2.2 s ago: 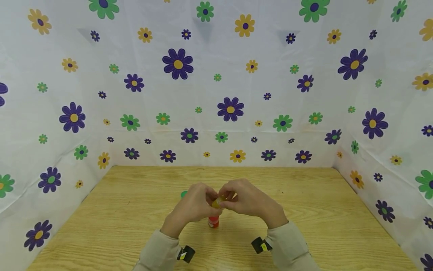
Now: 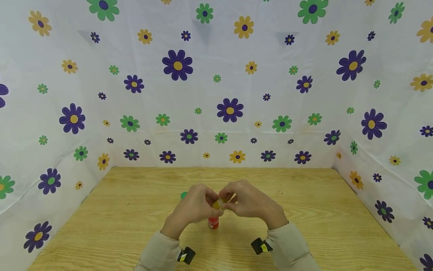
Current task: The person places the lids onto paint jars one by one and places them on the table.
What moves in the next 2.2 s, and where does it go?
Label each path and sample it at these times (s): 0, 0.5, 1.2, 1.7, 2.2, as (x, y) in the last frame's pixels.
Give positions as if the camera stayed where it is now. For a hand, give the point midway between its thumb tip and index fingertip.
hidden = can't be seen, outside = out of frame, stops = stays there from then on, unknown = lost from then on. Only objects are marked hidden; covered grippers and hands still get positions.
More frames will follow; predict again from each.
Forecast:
yellow paint jar lid: (223, 202) (222, 202) (222, 202) (221, 195) (220, 193)
right hand: (214, 201) (213, 199) (222, 190) (228, 188) (228, 188)

